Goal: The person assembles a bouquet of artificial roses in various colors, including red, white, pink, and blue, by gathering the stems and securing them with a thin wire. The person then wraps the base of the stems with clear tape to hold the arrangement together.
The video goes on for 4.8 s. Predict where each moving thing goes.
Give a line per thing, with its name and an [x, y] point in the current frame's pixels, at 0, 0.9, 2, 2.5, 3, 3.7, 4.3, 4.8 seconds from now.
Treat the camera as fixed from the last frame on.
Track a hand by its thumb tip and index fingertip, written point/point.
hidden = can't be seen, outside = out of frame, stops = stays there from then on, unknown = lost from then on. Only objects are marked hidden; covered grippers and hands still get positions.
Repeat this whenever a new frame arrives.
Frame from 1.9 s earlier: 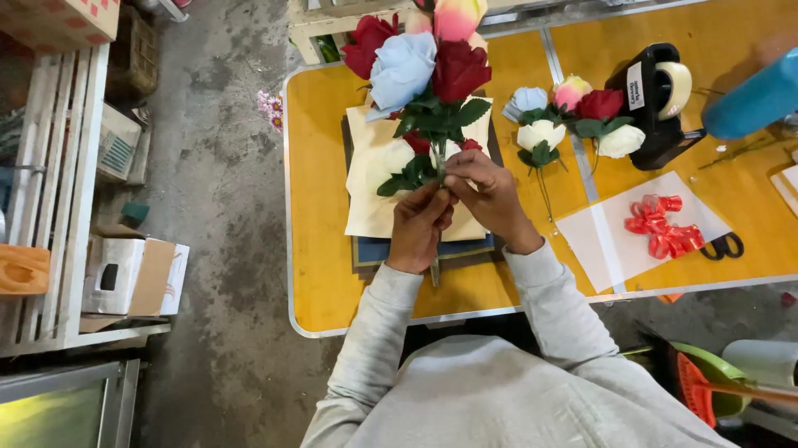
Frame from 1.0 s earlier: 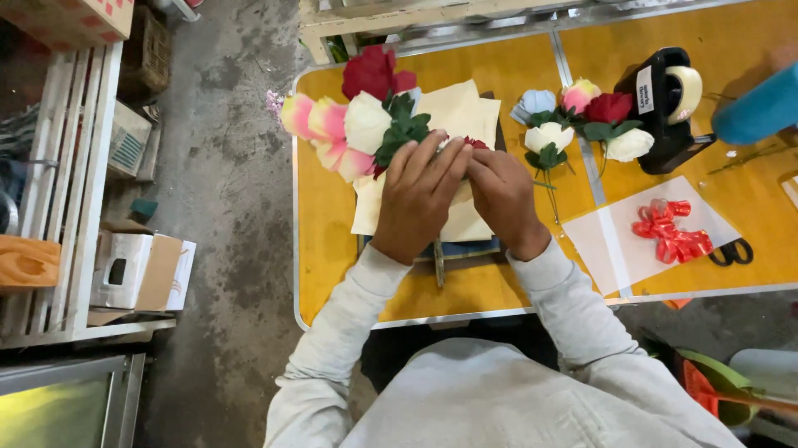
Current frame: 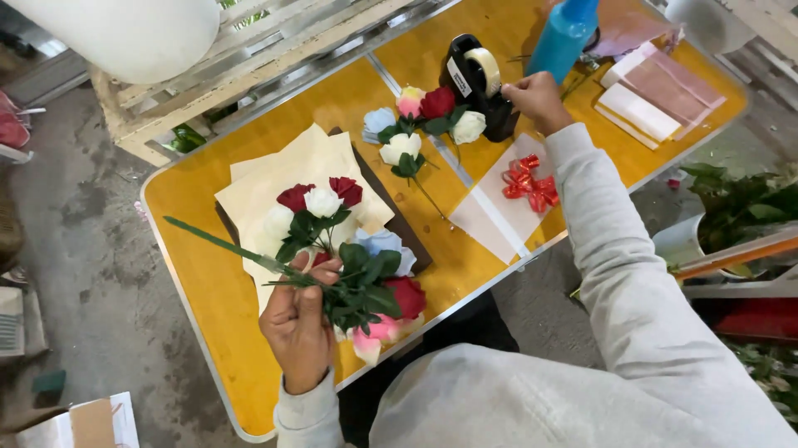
multicolored artificial rose bouquet: [362, 294] [361, 309] [355, 275] [352, 270] [315, 313] [279, 317] [237, 323] [241, 324]
left hand: [310, 287]/[322, 275] [312, 307]/[300, 306] [302, 262]/[297, 257] [329, 216]/[327, 207] [303, 255]/[300, 238] [310, 246]/[299, 235] [292, 249]/[288, 236] [306, 251]/[293, 235]
right hand: [502, 87]/[517, 103] [529, 94]/[527, 101] [506, 115]/[530, 121] [384, 207]/[403, 219] [303, 232]/[317, 218] [290, 228]/[315, 223] [317, 236]/[319, 244] [315, 242]/[314, 252]

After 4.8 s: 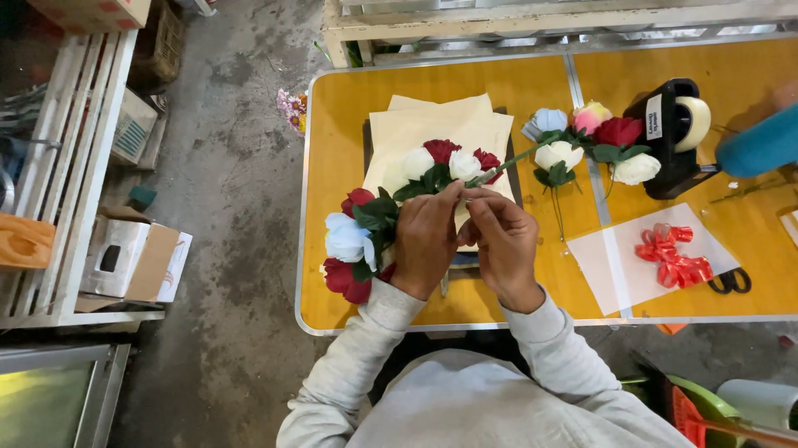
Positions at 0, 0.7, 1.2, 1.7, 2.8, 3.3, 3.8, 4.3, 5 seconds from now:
multicolored artificial rose bouquet: [377, 234] [369, 234] [372, 243] [434, 296] [370, 238] [366, 239] [433, 295] [438, 278] [426, 266]
left hand: [461, 204]/[463, 184] [441, 193]/[447, 176] [431, 189]/[435, 175] [459, 236]/[460, 227] [444, 215]/[466, 189] [433, 206]/[446, 183] [461, 233]/[447, 213] [463, 218]/[456, 214] [446, 208]/[447, 200]
right hand: [477, 200]/[471, 208] [468, 201]/[458, 207] [463, 204]/[458, 195] [467, 201]/[462, 204] [466, 211]/[481, 180] [471, 196]/[470, 197] [470, 188]/[466, 200] [466, 186]/[463, 193] [465, 184]/[460, 185]

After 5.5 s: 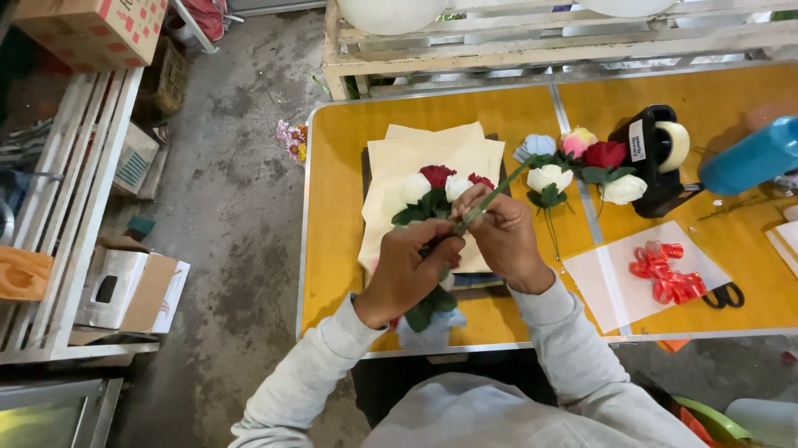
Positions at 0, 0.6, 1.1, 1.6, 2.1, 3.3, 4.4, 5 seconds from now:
multicolored artificial rose bouquet: [426, 286] [372, 260] [386, 170] [448, 151] [295, 196] [443, 106] [440, 93] [428, 100]
red and white rose bunch: [439, 194] [439, 194] [439, 194] [439, 194] [429, 202] [473, 177] [551, 195] [453, 178]
left hand: [464, 239]/[467, 237] [461, 227]/[464, 226] [466, 232]/[472, 221] [451, 240]/[455, 227] [350, 263]/[342, 254] [433, 190]/[439, 174] [435, 184]/[441, 174] [440, 206]/[436, 191]
right hand: [460, 213]/[461, 216] [569, 219]/[583, 206] [475, 246]/[474, 226] [444, 262]/[450, 254] [435, 261]/[441, 249] [476, 250]/[480, 230] [513, 264]/[529, 249] [452, 235]/[453, 227]

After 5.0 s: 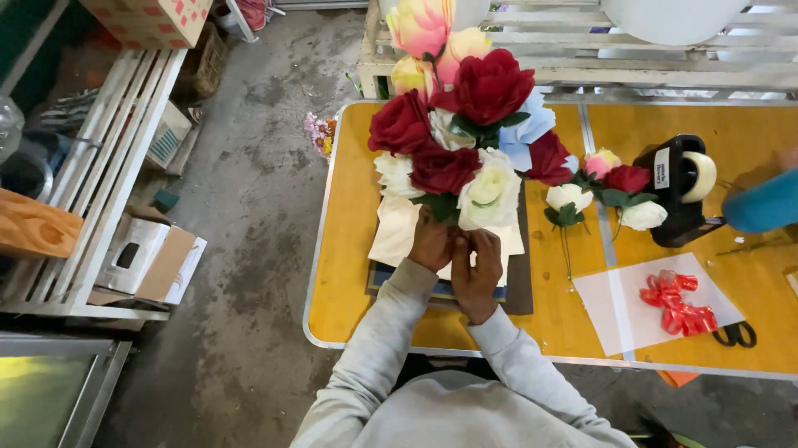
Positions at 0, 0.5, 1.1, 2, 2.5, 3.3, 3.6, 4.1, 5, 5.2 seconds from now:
multicolored artificial rose bouquet: [455, 106] [432, 87] [442, 68] [488, 82] [479, 87] [495, 105] [498, 113] [504, 131] [426, 94] [404, 98]
red and white rose bunch: [471, 180] [469, 197] [446, 169] [505, 166] [515, 158] [522, 182] [509, 194] [502, 212] [542, 235] [533, 190]
left hand: [455, 210]/[452, 195] [459, 203]/[449, 184] [456, 179]/[455, 171] [484, 174]/[491, 183] [488, 192]/[489, 200] [478, 213]/[480, 231] [471, 230]/[463, 244] [472, 229]/[471, 247] [430, 189]/[440, 179] [414, 194]/[422, 181]
right hand: [464, 237]/[466, 230] [469, 250]/[474, 240] [461, 224]/[469, 213] [481, 209]/[489, 201] [488, 215]/[494, 203] [484, 232]/[487, 226] [485, 236]/[486, 234] [480, 240]/[482, 231] [514, 282]/[525, 275] [518, 271]/[527, 257]

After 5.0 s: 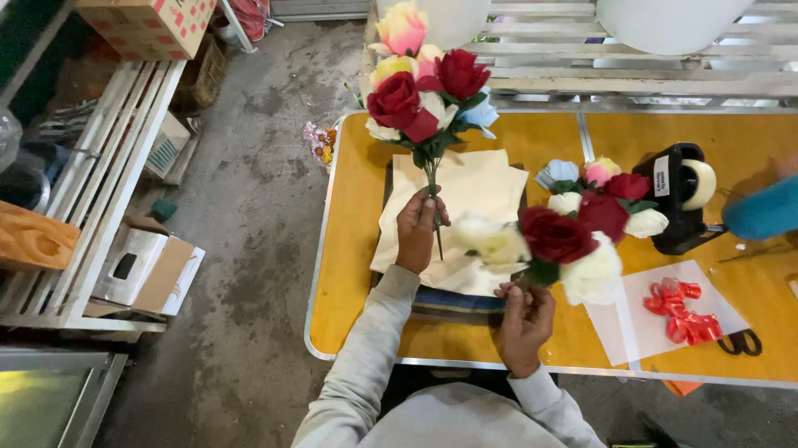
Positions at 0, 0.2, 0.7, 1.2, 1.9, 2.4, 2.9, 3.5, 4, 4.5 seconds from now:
multicolored artificial rose bouquet: [426, 106] [405, 110] [427, 154] [459, 173] [453, 230] [455, 156] [463, 148] [456, 162] [450, 171] [469, 139]
red and white rose bunch: [549, 249] [539, 202] [511, 216] stops
single white artificial rose: [564, 204] [564, 204] [564, 204] [651, 221] [662, 250] [651, 229] [590, 246] [646, 193] [570, 155] [565, 198]
left hand: [431, 200]/[441, 189] [415, 205]/[423, 191] [413, 243]/[426, 231] [439, 251]/[451, 241] [446, 270]/[457, 276] [440, 236]/[447, 226] [455, 228]/[466, 220] [449, 239]/[460, 230] [442, 250]/[454, 243] [454, 223]/[465, 209]
right hand: [517, 293]/[527, 285] [520, 281]/[529, 267] [554, 255]/[558, 252] [596, 262]/[597, 255] [559, 261]/[566, 252] [562, 262]/[566, 250] [519, 277]/[521, 266] [565, 229]/[567, 218] [525, 223]/[529, 212] [518, 254]/[519, 249]

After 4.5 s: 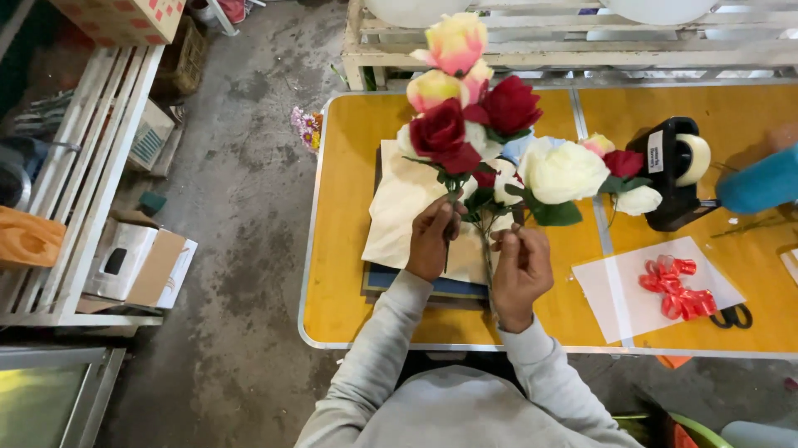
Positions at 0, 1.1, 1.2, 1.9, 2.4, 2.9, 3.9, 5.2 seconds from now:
multicolored artificial rose bouquet: [461, 118] [504, 142] [508, 145] [498, 150] [449, 138] [425, 158] [436, 144] [404, 147]
single white artificial rose: [561, 177] [383, 160] [402, 139] [424, 143] [600, 193] [523, 140] [590, 182] [633, 194]
left hand: [448, 206]/[459, 192] [461, 227]/[471, 222] [461, 230]/[472, 224] [459, 226]/[472, 217] [435, 213]/[450, 206] [425, 235]/[430, 255] [441, 214]/[442, 211] [422, 219]/[416, 199]
right hand: [513, 236]/[514, 231] [465, 224]/[462, 227] [449, 212]/[450, 205] [458, 210]/[462, 219] [526, 231]/[535, 229] [496, 220]/[501, 210] [512, 234]/[520, 226] [553, 234]/[560, 232]

